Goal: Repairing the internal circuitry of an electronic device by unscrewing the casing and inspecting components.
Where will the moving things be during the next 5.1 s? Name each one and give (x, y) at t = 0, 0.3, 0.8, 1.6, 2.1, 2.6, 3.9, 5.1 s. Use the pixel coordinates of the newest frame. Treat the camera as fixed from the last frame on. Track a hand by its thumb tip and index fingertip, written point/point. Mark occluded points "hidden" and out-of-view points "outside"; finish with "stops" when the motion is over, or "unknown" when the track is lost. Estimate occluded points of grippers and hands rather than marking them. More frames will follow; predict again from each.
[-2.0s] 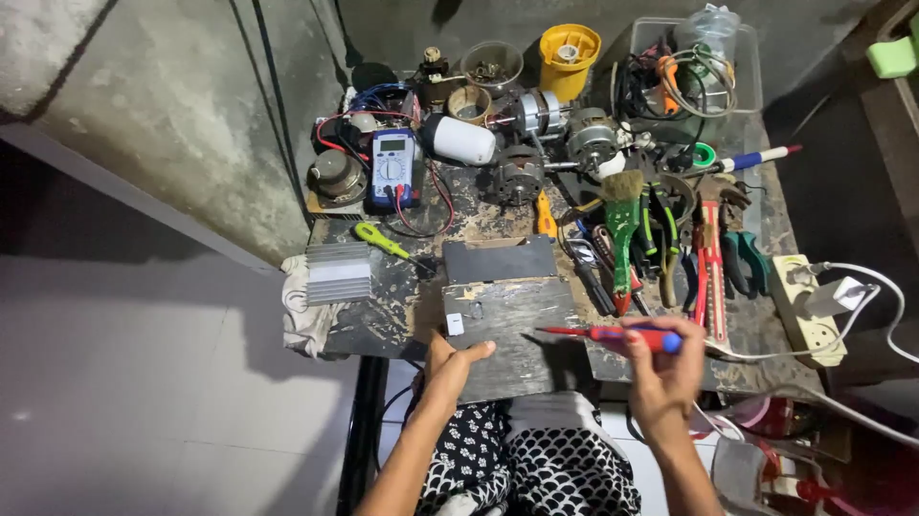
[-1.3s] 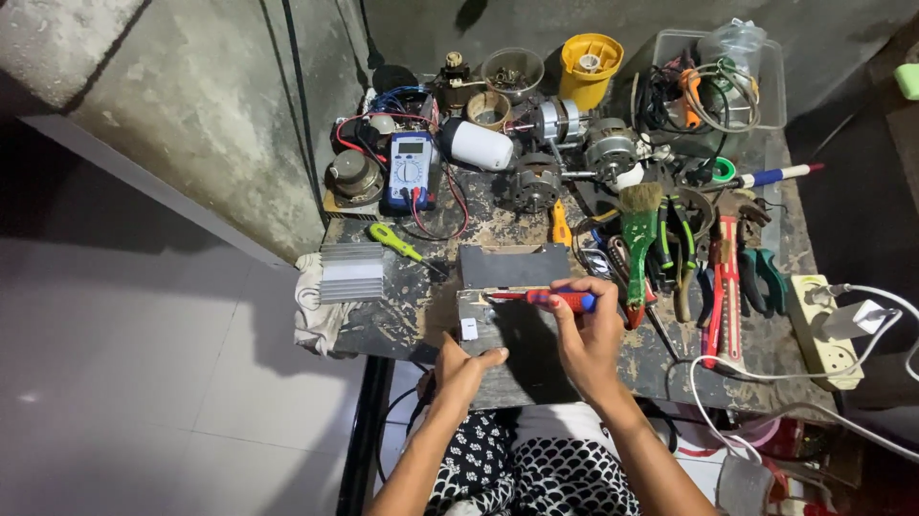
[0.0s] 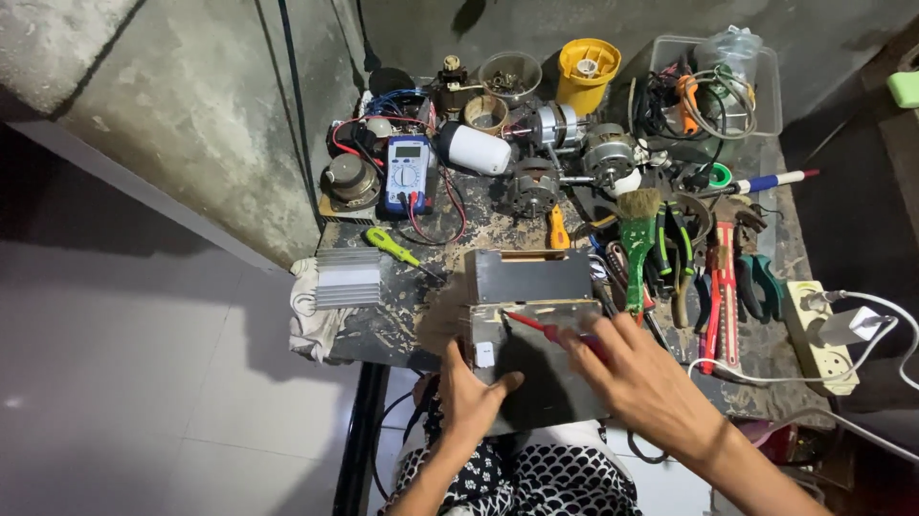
black speaker box: (534, 330) (544, 334) (535, 274) (500, 281) (507, 284) (499, 283) (495, 303) (501, 313)
red and blue screwdriver: (566, 338) (583, 358) (596, 353) (535, 380) (554, 380) (538, 387) (537, 406) (511, 392)
left hand: (528, 375)/(465, 341) (531, 385)/(455, 343) (517, 343)/(447, 300) (479, 331)/(445, 297) (486, 339)/(462, 312) (480, 339)/(460, 322) (470, 353)/(462, 331) (465, 379)/(462, 332)
right hand: (611, 360)/(568, 331) (596, 375)/(587, 368) (608, 372)/(611, 371) (535, 401)/(544, 400) (556, 388)/(570, 390) (532, 402)/(546, 388) (537, 409)/(534, 413) (507, 371)/(504, 363)

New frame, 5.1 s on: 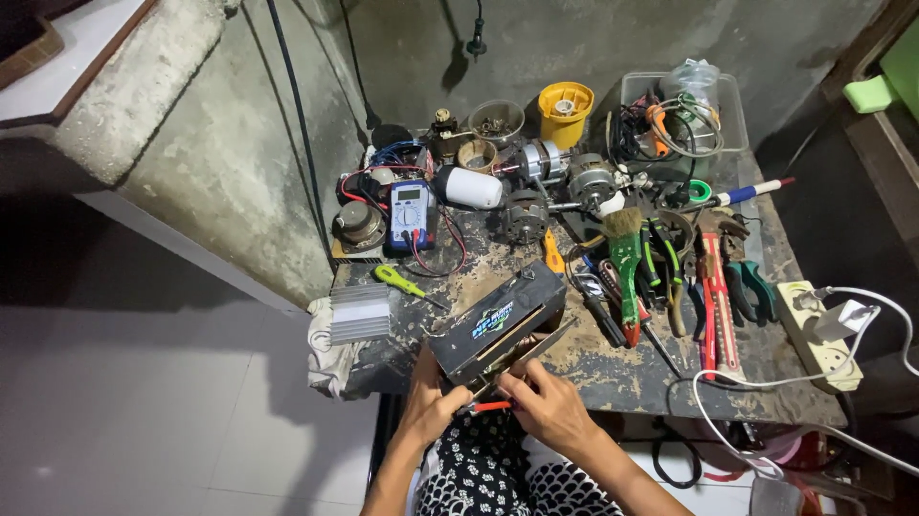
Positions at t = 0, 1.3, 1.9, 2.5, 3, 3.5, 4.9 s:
red and blue screwdriver: (514, 404) (512, 391) (514, 392) (512, 398) (512, 393) (511, 390) (493, 389)
left hand: (468, 392)/(464, 350) (458, 377)/(433, 396) (457, 379)/(443, 393) (465, 383)/(470, 348) (462, 381)/(449, 391) (455, 378)/(434, 393) (443, 374)/(439, 382)
right hand: (510, 385)/(505, 377) (501, 383)/(494, 356) (499, 387)/(497, 361) (503, 389)/(500, 368) (507, 386)/(499, 364) (499, 385)/(495, 360) (479, 382)/(479, 361)

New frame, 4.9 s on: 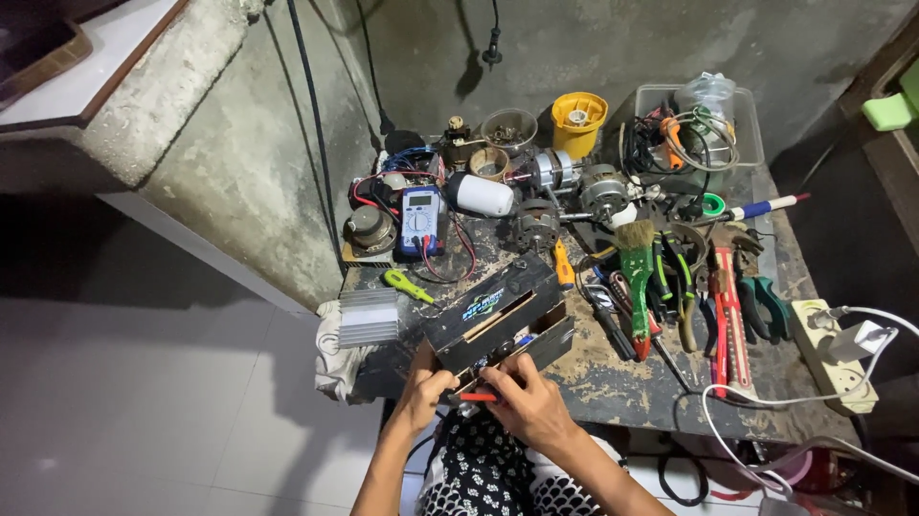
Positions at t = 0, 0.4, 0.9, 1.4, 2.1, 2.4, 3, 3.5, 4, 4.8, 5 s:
red and blue screwdriver: (500, 398) (503, 397) (502, 394) (501, 387) (597, 381) (603, 345) (581, 310) (575, 314) (575, 323) (511, 376) (508, 375)
left hand: (449, 381)/(445, 389) (454, 381)/(457, 374) (453, 379)/(457, 369) (457, 390)/(456, 395) (475, 387)/(428, 393) (474, 388)/(425, 392) (471, 388)/(423, 393) (469, 387)/(425, 392) (467, 381)/(450, 398) (469, 390)/(432, 399) (455, 388)/(434, 405)
right hand: (485, 391)/(487, 370) (490, 390)/(486, 372) (486, 387)/(488, 373) (482, 384)/(488, 369) (592, 365)/(592, 370) (580, 355)/(588, 331) (551, 325)/(576, 301) (555, 322)/(567, 306) (573, 324)/(571, 299) (503, 379)/(504, 341) (504, 378)/(499, 349)

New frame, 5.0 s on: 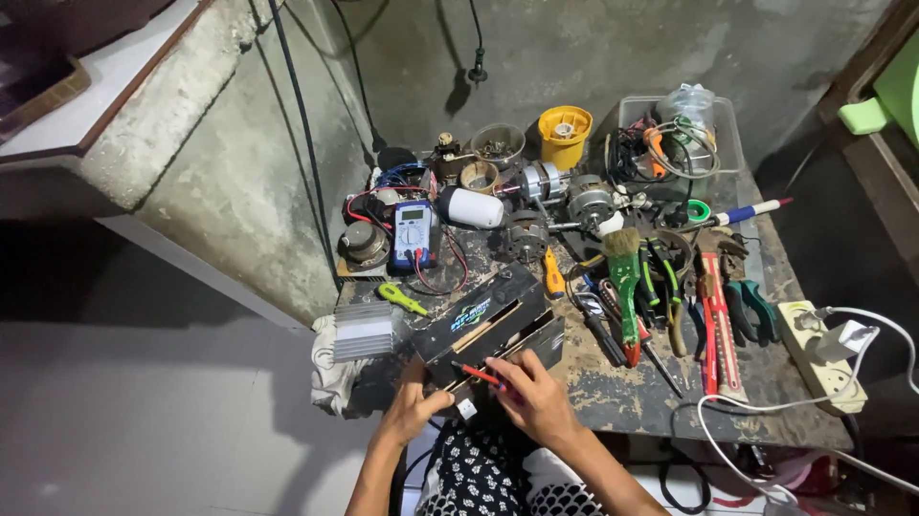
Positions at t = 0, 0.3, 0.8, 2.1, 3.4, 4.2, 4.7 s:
red and blue screwdriver: (503, 384) (493, 390) (493, 392) (497, 388) (579, 367) (591, 355) (593, 364)
left hand: (451, 399)/(431, 416) (449, 394)/(418, 406) (449, 394)/(420, 406) (447, 391)/(422, 409) (464, 387)/(447, 403) (461, 399)/(425, 421) (463, 404)/(433, 423)
right hand: (499, 388)/(492, 358) (487, 389)/(488, 373) (487, 394)/(486, 378) (489, 391)/(490, 373) (579, 385)/(575, 348) (600, 377)/(584, 350) (589, 383)/(586, 366)

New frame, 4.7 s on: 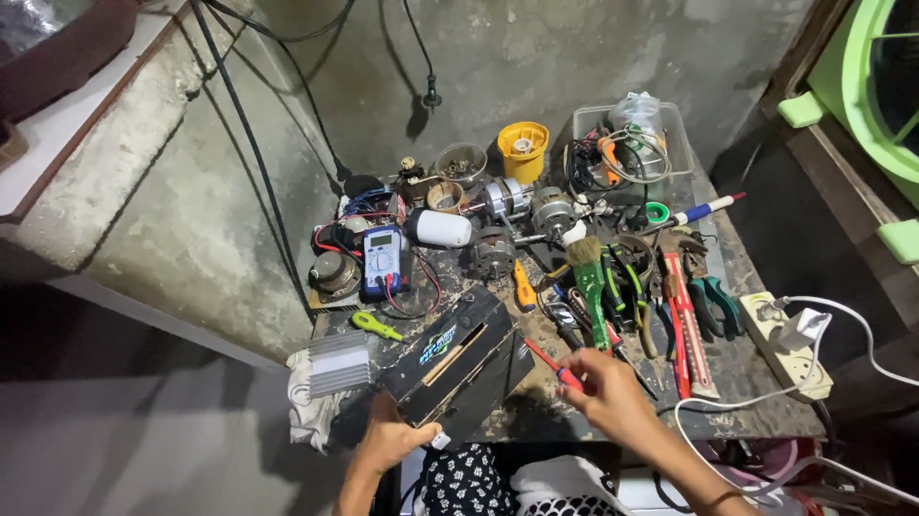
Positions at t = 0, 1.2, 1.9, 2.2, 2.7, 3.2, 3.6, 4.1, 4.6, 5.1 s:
black speaker box: (457, 363) (499, 376) (490, 378) (466, 372) (449, 336) stops
red and blue screwdriver: (564, 374) (572, 416) (579, 402) (548, 372) (545, 338) (543, 320) stops
left hand: (441, 428)/(414, 450) (485, 355)/(497, 356) (519, 346)/(527, 322) (496, 324)/(489, 279) (497, 304)/(490, 264) (496, 292)/(488, 247) (493, 292)/(493, 241) (493, 291)/(490, 246) (481, 274)/(485, 242) (482, 274)/(484, 242)
right hand: (562, 393)/(557, 377) (582, 434)/(573, 405) (576, 409)/(570, 398) (547, 375)/(536, 362) (547, 349)/(539, 330) (560, 338)/(541, 314) (547, 318)/(545, 316) (542, 325)/(541, 323) (544, 337)/(542, 323) (545, 333)/(546, 316)

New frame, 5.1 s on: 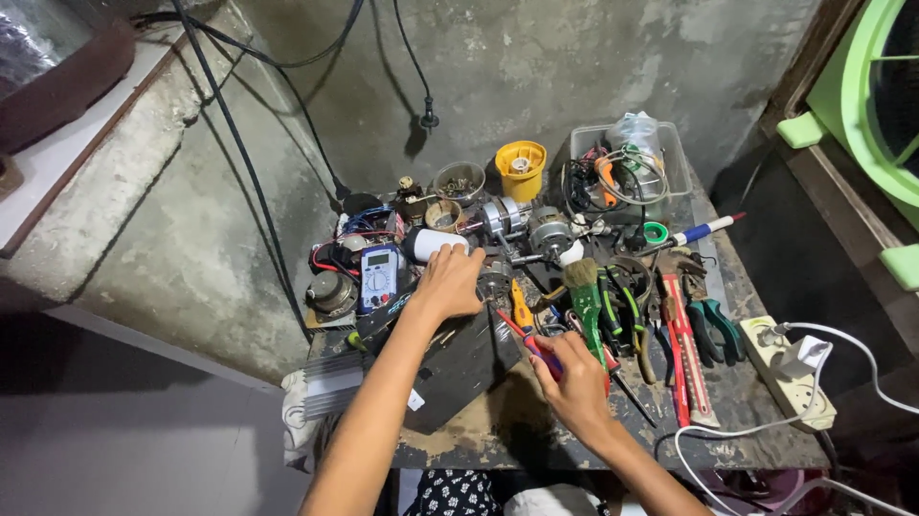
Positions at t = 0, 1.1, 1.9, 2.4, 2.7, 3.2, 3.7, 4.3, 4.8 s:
left hand: (472, 297)/(475, 265) (477, 300)/(483, 275) (472, 300)/(481, 278) (480, 298)/(486, 280) (475, 302)/(483, 283) stops
right hand: (535, 358)/(536, 340) (553, 354)/(547, 348) (540, 353)/(543, 340) (531, 361)/(543, 348) (540, 362)/(542, 344) (532, 369)/(543, 350) (542, 350)/(541, 355) (532, 361)/(538, 352) (526, 377)/(531, 348)

